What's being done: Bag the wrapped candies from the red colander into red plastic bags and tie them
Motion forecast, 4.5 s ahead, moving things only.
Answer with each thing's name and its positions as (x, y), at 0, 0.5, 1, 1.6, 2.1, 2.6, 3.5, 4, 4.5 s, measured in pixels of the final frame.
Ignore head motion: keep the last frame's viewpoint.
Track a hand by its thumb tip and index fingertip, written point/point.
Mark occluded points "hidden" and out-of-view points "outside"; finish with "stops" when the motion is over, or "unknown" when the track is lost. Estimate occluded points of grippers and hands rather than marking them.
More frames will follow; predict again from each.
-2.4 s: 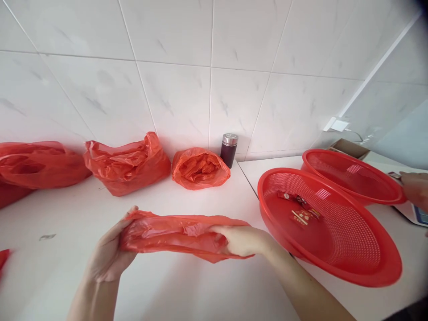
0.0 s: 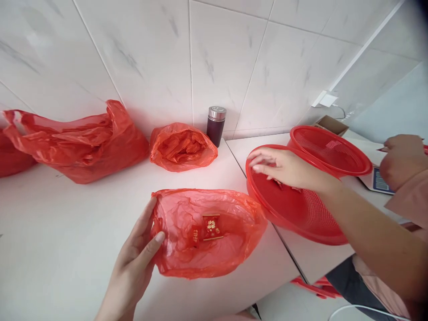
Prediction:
thin red plastic bag: (206, 233) (205, 232) (205, 236) (206, 235) (206, 234) (208, 234) (204, 248) stops
handful of small wrapped candies: (273, 173) (269, 171) (269, 178) (277, 186) hidden hidden (222, 222) (216, 244) (212, 260)
right hand: (254, 168)/(247, 160) (265, 179)/(262, 173) (262, 178)/(262, 174) (265, 180)/(264, 175) unknown

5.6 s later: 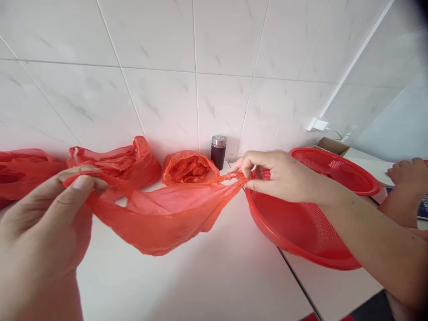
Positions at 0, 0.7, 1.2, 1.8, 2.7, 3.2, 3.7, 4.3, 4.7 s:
thin red plastic bag: (164, 218) (170, 228) (172, 232) (158, 206) (174, 206) (178, 197) (178, 205) (183, 197) (178, 209)
left hand: (92, 175)/(99, 180) (157, 193)/(164, 169) unknown
right hand: (250, 185)/(251, 185) (215, 182)/(219, 176) (159, 175)/(159, 174) (168, 175)/(162, 172) (186, 169)/(198, 178) (180, 185)/(188, 176) (188, 185)/(186, 186) (194, 186)/(192, 186) (195, 187)/(193, 195)

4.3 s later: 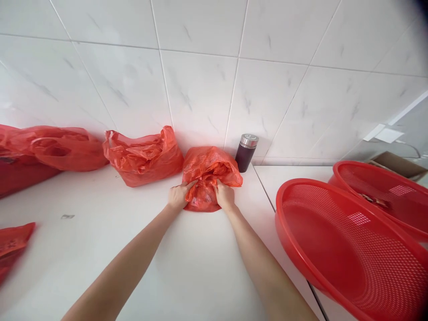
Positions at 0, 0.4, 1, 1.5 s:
thin red plastic bag: (202, 196) (198, 211) (196, 222) (197, 224)
left hand: (195, 190)/(195, 182) (187, 198)/(194, 196) (188, 208)/(191, 207) (190, 216)/(171, 227)
right hand: (214, 186)/(212, 186) (218, 190)/(214, 198) (210, 200)/(209, 205) (211, 199)/(208, 202)

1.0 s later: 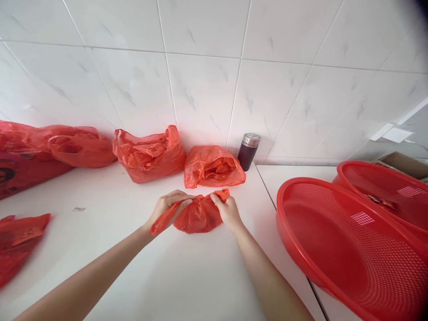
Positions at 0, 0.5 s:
left hand: (190, 201)/(194, 201) (193, 208)/(175, 218)

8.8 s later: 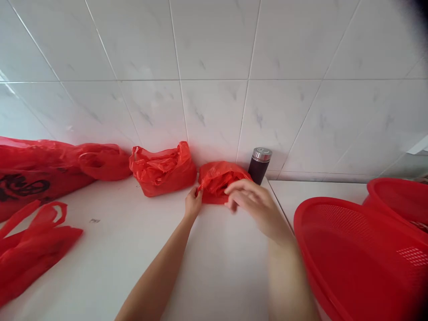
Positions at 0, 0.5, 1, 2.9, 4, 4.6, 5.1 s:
small red bag stuffed with crumpled bags: (222, 182) (219, 199) (216, 204) (219, 186) (218, 183) (221, 185) (221, 185)
thin red plastic bag: hidden hidden hidden (170, 179) hidden (210, 218) (208, 270)
left hand: (207, 189)/(204, 185) (193, 189)/(200, 189) (202, 194)/(204, 188) (167, 189)/(168, 187) (212, 198)/(198, 174) (165, 211)/(167, 211) (214, 238)/(214, 232)
right hand: (232, 196)/(229, 196) (222, 207)/(221, 195) (236, 193)/(232, 188) (246, 186)/(251, 168) (231, 185)/(233, 171) (261, 227)/(251, 223) (241, 248)/(232, 241)

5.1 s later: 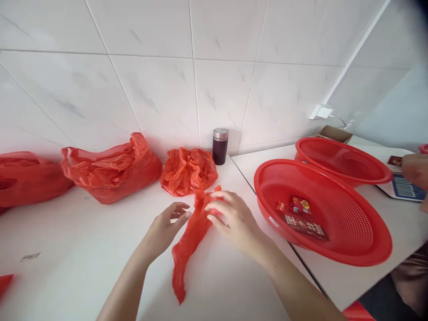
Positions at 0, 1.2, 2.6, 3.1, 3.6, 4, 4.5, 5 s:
thin red plastic bag: (191, 239) (191, 240) hidden (232, 251) (233, 254) (230, 232) (235, 259) (229, 255)
red plastic colander: (320, 211) (320, 211) (314, 202) (280, 181) stops
long dark red candy packet: (304, 226) (304, 226) (304, 226) (304, 226) (267, 187) (261, 166) (214, 191) (233, 242)
left hand: (191, 214)/(191, 211) (167, 223)/(162, 222) unknown
right hand: (214, 212)/(206, 210) (227, 251)/(210, 229) (314, 248)/(300, 230) (242, 177)/(241, 162) (253, 185)/(244, 180) (246, 162)/(238, 151) (218, 184)/(196, 180) (231, 231)/(211, 236)

